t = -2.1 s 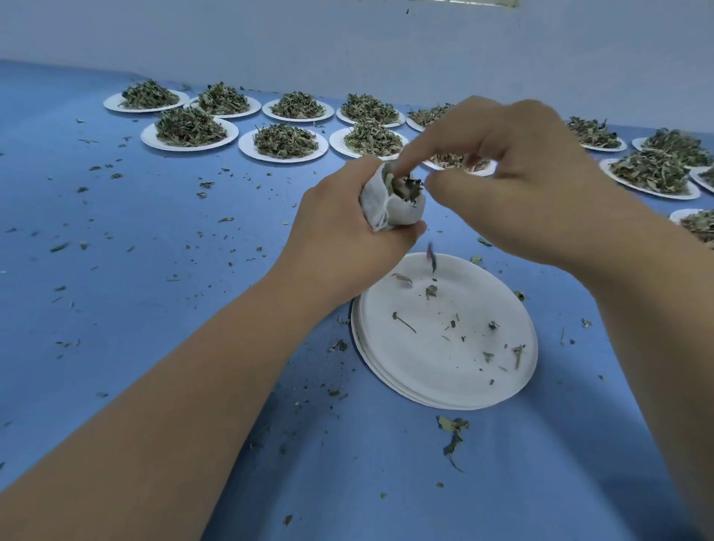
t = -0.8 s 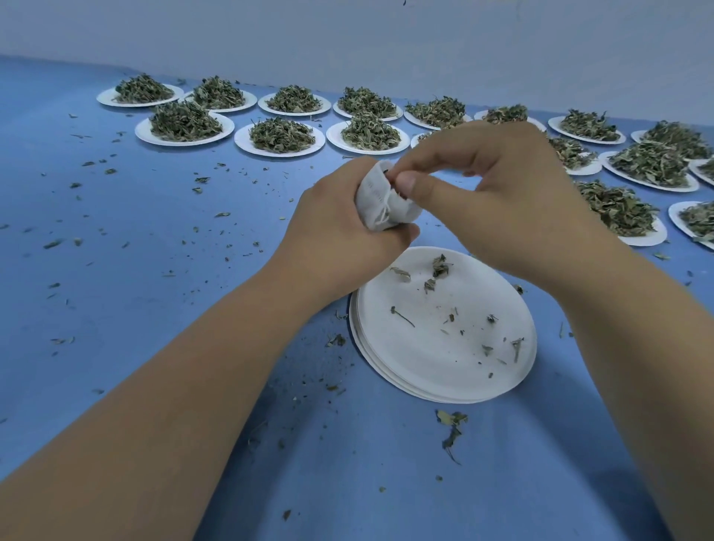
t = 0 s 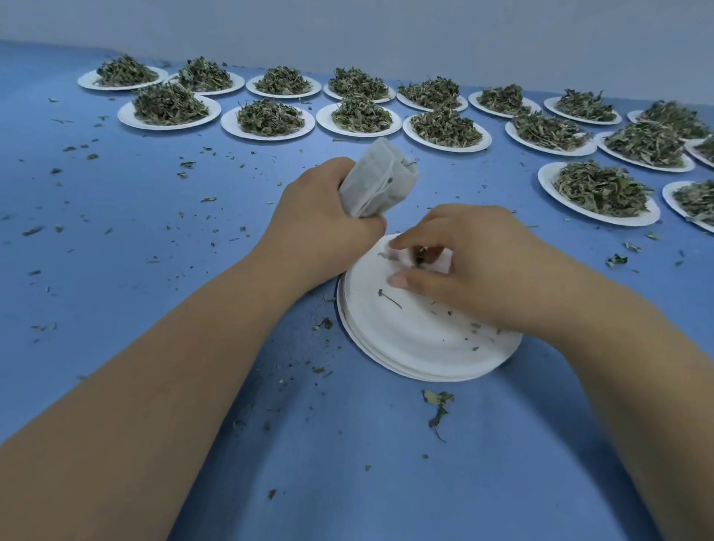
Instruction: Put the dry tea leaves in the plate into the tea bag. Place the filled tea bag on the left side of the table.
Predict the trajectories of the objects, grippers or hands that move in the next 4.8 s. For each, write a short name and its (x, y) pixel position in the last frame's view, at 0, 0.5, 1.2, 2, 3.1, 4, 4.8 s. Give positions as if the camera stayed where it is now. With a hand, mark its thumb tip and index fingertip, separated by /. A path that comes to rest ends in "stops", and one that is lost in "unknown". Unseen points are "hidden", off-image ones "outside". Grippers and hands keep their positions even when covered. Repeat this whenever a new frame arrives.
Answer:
white filled tea bag: (375, 182) (375, 182) (384, 202) (136, 136) outside outside outside
white paper plate: (170, 113) (170, 113) (170, 113) (170, 113) (170, 113) (163, 110) (191, 193)
heap of dry tea leaves: (170, 104) (170, 104) (170, 104) (170, 104) (170, 104) (156, 101) (186, 181)
left hand: (379, 215)/(368, 200) (372, 215)/(359, 207) (377, 225)/(370, 208) (186, 133)/(179, 115) outside (66, 149)/(65, 133) (81, 158)/(100, 154)
right hand: (390, 278)/(385, 251) (391, 275)/(376, 272) (420, 183)/(411, 168) (144, 207)/(163, 117) outside (177, 122)/(163, 126) (223, 210)/(204, 210)

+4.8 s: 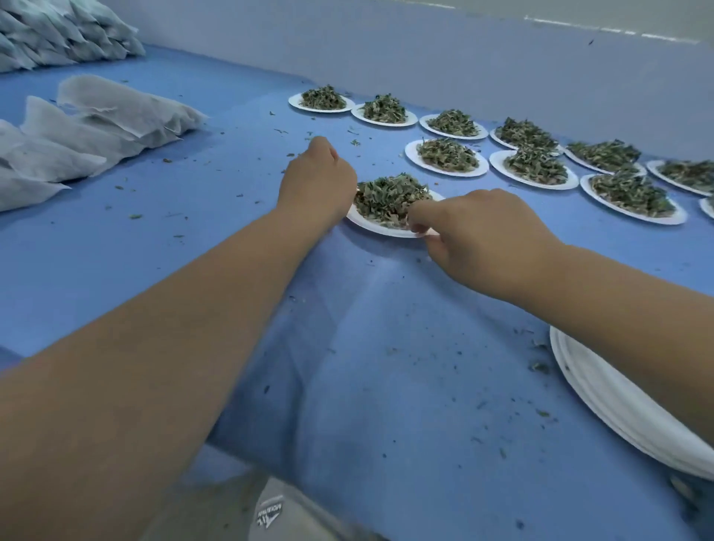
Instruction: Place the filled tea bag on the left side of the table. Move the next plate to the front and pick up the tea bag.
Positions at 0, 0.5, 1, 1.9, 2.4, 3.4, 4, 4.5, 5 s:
white paper plate: (393, 211) (426, 235) (649, 334) (667, 372) stops
heap of dry tea leaves: (392, 200) (427, 225) (647, 317) (659, 360) stops
white drawstring tea bag: hidden hidden hidden hidden outside outside outside outside (595, 205)
left hand: (328, 167)/(335, 166) (361, 204)/(376, 200) (561, 229)/(567, 252) outside outside outside outside (693, 187)/outside (555, 213)/(572, 231)
right hand: (437, 233)/(418, 230) (450, 275)/(467, 216) outside outside outside outside outside outside (628, 221)/(632, 197)

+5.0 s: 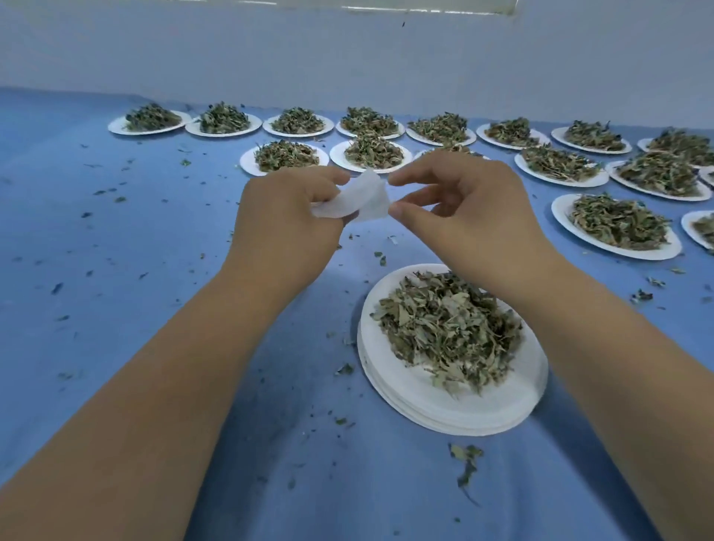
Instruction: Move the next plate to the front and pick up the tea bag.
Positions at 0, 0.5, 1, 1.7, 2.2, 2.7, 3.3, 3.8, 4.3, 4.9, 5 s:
white drawstring tea bag: (355, 199) (362, 209) (360, 231) (358, 211) (351, 205) (360, 224) (358, 220) (358, 226) (360, 225) (375, 231) (376, 235)
left hand: (346, 208)/(351, 226) (363, 211)/(353, 214) (391, 271)/(386, 147) (403, 237)/(369, 158) (382, 234)/(363, 148) (373, 247)/(384, 170) (394, 259)/(396, 161) (386, 245)/(366, 213) (390, 239)/(373, 209) (404, 267)/(400, 133) (403, 268)/(402, 139)
right hand: (400, 205)/(391, 183) (382, 215)/(385, 194) (394, 227)/(382, 227) (372, 217)/(384, 204) (427, 208)/(395, 170) (381, 235)/(384, 210) (386, 273)/(337, 262) (411, 239)/(366, 224) (385, 222)/(380, 212) (392, 204)/(391, 218) (386, 209)/(386, 220)

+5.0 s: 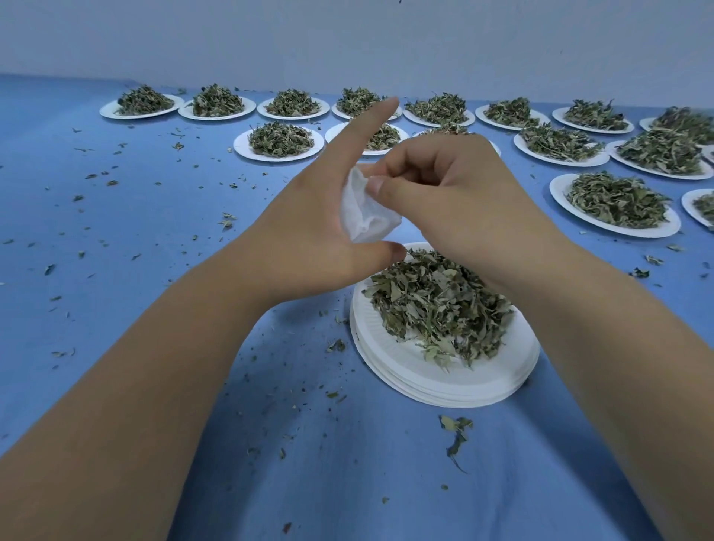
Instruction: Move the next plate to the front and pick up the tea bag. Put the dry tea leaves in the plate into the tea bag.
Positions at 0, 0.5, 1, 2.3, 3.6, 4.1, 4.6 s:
heap of dry tea leaves: (440, 307) (440, 307) (436, 302) (454, 262) (452, 280) (449, 283) (443, 289)
white drawstring tea bag: (366, 209) (368, 199) (366, 209) (391, 237) hidden (438, 212) (444, 220)
left hand: (395, 244)/(392, 110) (373, 231)/(378, 175) (353, 242)/(367, 202) (376, 258)/(386, 221) (415, 272)/(457, 184) (420, 222)/(423, 213) (415, 234)/(416, 234)
right hand: (377, 183)/(376, 195) (398, 170)/(394, 175) (425, 327)/(390, 273) (420, 245)/(436, 219) (411, 246)/(421, 188) (423, 236)/(450, 213) (427, 243)/(441, 224)

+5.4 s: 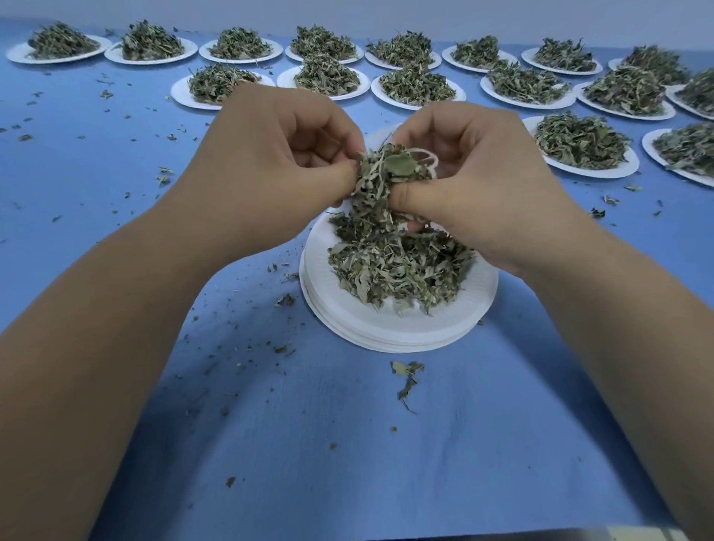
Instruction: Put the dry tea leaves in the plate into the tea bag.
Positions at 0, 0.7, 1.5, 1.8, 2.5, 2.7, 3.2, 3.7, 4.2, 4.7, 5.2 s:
heap of dry tea leaves: (396, 232) (397, 238) (401, 249) (396, 242) (398, 263) stops
white drawstring tea bag: (390, 156) (385, 149) (406, 162) (376, 152) (391, 182) (396, 188) (397, 182) (378, 190) (385, 202) (386, 208) (393, 187)
left hand: (341, 168)/(357, 166) (355, 167)/(364, 164) (373, 187)/(383, 183) (352, 158)/(357, 156) (351, 173)/(355, 166) (359, 186)/(368, 179) (362, 178)/(375, 160) (339, 164)/(355, 145) (353, 177)/(371, 154) (358, 192)/(389, 167) (371, 193)/(406, 166)
right hand: (378, 197)/(392, 166) (392, 176)/(395, 139) (407, 170)/(418, 153) (395, 155)/(395, 124) (377, 186)/(390, 167) (386, 186)/(402, 173) (376, 188)/(401, 161) (409, 229)/(387, 162) (383, 226)/(384, 171) (376, 209)/(357, 164) (386, 173)/(371, 141)

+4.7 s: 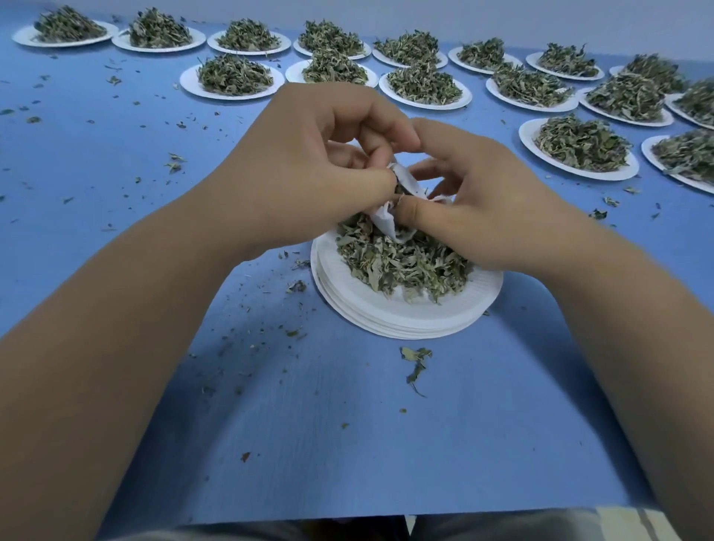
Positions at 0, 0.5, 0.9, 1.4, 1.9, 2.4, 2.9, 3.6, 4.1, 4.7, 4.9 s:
heap of dry tea leaves: (405, 259) (405, 259) (405, 259) (405, 259) (405, 259) (405, 259) (405, 259) (398, 253) (393, 261) (430, 270) (460, 205)
white drawstring tea bag: (399, 199) (407, 178) (373, 164) (334, 135) (312, 105) (290, 92) (279, 102) (303, 113) (345, 152) (355, 165) (362, 155)
left hand: (373, 182)/(404, 158) (386, 183)/(422, 157) (344, 121)/(362, 111) (316, 106)/(347, 43) (350, 156)/(320, 88) (342, 123)/(309, 97) (325, 125)/(303, 107) (281, 136)/(282, 105) (337, 174)/(320, 155) (346, 179)/(330, 164) (342, 174)/(331, 150)
right hand: (388, 199)/(372, 155) (399, 165)/(387, 133) (378, 147)/(384, 108) (349, 108)/(373, 110) (340, 64)/(344, 56) outside/(332, 79) (238, 15)/(291, 122) (377, 289)/(352, 213) (369, 284)/(337, 239) (372, 262)/(415, 293) (414, 131)/(458, 195)

